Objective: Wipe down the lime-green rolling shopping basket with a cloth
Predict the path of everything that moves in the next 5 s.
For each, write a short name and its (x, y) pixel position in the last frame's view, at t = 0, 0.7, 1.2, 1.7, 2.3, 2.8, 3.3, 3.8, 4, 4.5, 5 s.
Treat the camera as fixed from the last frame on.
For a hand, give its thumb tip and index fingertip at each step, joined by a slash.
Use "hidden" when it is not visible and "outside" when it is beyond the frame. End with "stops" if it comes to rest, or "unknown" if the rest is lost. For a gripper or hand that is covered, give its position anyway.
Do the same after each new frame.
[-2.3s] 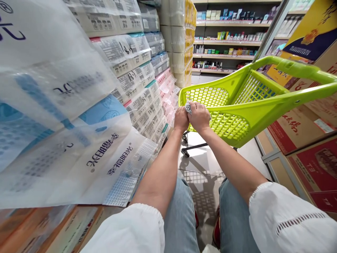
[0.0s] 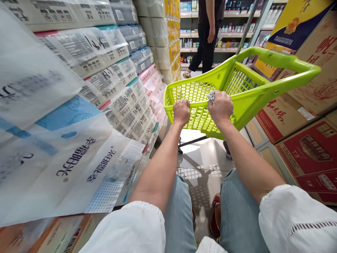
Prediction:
lime-green rolling shopping basket: (224, 98) (224, 99) (224, 98) (223, 97) (225, 97) (223, 97) (218, 98) (219, 97) (219, 97) (218, 98) (214, 97)
grey-and-white striped cloth: (212, 97) (210, 98) (218, 98) (211, 99) (205, 102) (210, 100) (235, 92) (240, 89) (243, 87) (245, 85) (232, 87)
left hand: (189, 102)/(190, 106) (188, 103)/(190, 106) (187, 101)/(188, 106) (202, 101)/(202, 105) (203, 102)/(204, 104) (203, 101)/(203, 104) (203, 96)/(202, 103) (215, 95)/(214, 101) (217, 95)/(216, 101) (215, 95)/(214, 100) (214, 95)/(213, 101)
right hand: (212, 100)/(215, 93) (210, 101)/(212, 94) (217, 101)/(219, 92) (212, 102)/(212, 93) (206, 104)/(207, 96) (211, 102)/(213, 94) (235, 95)/(237, 84) (240, 93)/(243, 82) (243, 91)/(246, 80) (247, 88)/(249, 78) (234, 90)/(233, 83)

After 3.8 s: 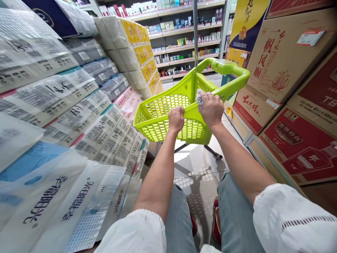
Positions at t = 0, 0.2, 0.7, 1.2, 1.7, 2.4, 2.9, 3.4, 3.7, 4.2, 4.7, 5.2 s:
grey-and-white striped cloth: (200, 100) (202, 98) (203, 96) (193, 100) (196, 100) (207, 98) (198, 116) (200, 118) (210, 93) (229, 84) (236, 85) (235, 85)
left hand: (182, 108)/(185, 113) (184, 108)/(186, 112) (182, 108)/(184, 112) (181, 109)/(183, 113) (196, 101)/(198, 105) (198, 100)/(198, 106) (196, 100)/(197, 105) (196, 99)/(196, 104) (200, 93)/(200, 99) (204, 91)/(204, 99) stops
right hand: (200, 104)/(201, 94) (202, 102)/(204, 91) (204, 99)/(205, 89) (194, 102)/(194, 95) (196, 101)/(196, 94) (206, 102)/(206, 94) (199, 117)/(197, 115) (201, 120)/(198, 117) (210, 96)/(211, 85) (231, 86)/(230, 76) (237, 87)/(237, 78) (234, 87)/(235, 78)

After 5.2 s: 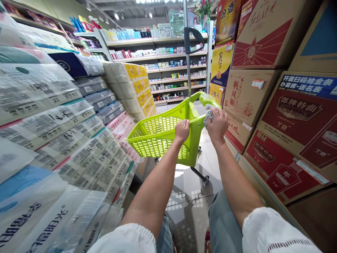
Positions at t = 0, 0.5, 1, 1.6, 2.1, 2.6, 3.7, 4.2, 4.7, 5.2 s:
lime-green rolling shopping basket: (175, 134) (172, 132) (171, 132) (169, 134) (167, 134) (164, 138) (164, 139) (164, 140) (165, 139) (168, 136)
grey-and-white striped cloth: (209, 115) (196, 116) (212, 116) (210, 119) (206, 117) (184, 127) (185, 121) (182, 122) (162, 121) (178, 118)
left hand: (188, 120)/(190, 126) (187, 114)/(187, 119) (198, 113)/(199, 120) (193, 115)/(195, 122) (189, 118)/(191, 126) (172, 119)/(174, 125) (171, 119)/(171, 132) (164, 122)/(158, 133) (155, 121)/(156, 127) (162, 117)/(161, 128)
right hand: (209, 117)/(209, 110) (197, 119)/(196, 113) (215, 111)/(213, 106) (212, 114)/(209, 110) (208, 111)/(202, 109) (182, 120)/(180, 118) (184, 116)/(182, 112) (180, 117)/(178, 114) (159, 117)/(160, 115) (173, 112)/(173, 111)

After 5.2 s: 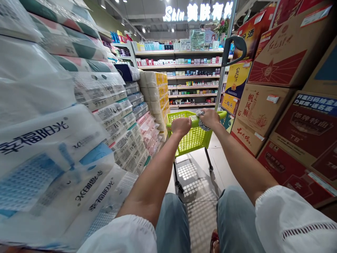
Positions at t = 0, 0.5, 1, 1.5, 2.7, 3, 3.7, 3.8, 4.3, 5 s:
left hand: (192, 118)/(187, 127) (187, 118)/(183, 128) (187, 119)/(183, 128) (187, 119)/(182, 128) (195, 116)/(194, 121) (196, 116)/(194, 122) (198, 113)/(195, 119) (200, 112)/(198, 119) (201, 117)/(196, 125) (200, 117)/(195, 125)
right hand: (200, 115)/(199, 114) (201, 114)/(201, 114) (202, 115)/(203, 116) (203, 115)/(203, 116) (200, 116)/(200, 118) (204, 116)/(204, 117) stops

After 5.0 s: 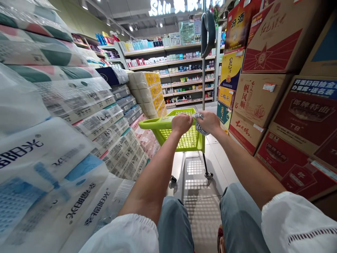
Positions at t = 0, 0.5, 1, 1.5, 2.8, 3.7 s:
lime-green rolling shopping basket: (181, 131) (180, 131) (183, 132) (188, 131) (199, 131) (207, 133)
grey-and-white striped cloth: (200, 123) (201, 123) (192, 128) (192, 130) (184, 131) (186, 116)
left hand: (192, 115)/(188, 125) (184, 116)/(182, 125) (186, 115)/(186, 125) (186, 117)/(186, 125) (181, 118)/(179, 125) (183, 118)/(181, 121)
right hand: (197, 116)/(197, 118) (198, 116)/(197, 119) (191, 120)/(189, 121) (192, 124)/(190, 121) (182, 133)/(181, 126) (184, 107)/(185, 106)

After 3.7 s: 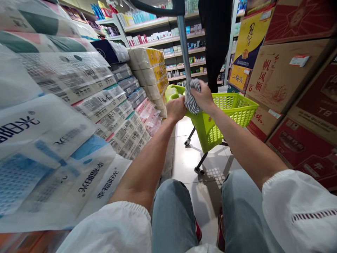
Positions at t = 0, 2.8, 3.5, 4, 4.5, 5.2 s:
lime-green rolling shopping basket: (215, 117) (211, 115) (214, 114) (213, 113) (209, 114) (204, 115)
grey-and-white striped cloth: (192, 97) (190, 72) (195, 112) (191, 113) (183, 114) (182, 112)
left hand: (188, 100)/(187, 103) (189, 94)/(192, 98) (186, 103)/(187, 106) (183, 103)/(184, 104) unknown
right hand: (190, 85)/(191, 84) (184, 61)/(185, 60) (197, 109)/(198, 104) (192, 114)/(191, 105) (185, 118)/(182, 112) (183, 115)/(181, 112)

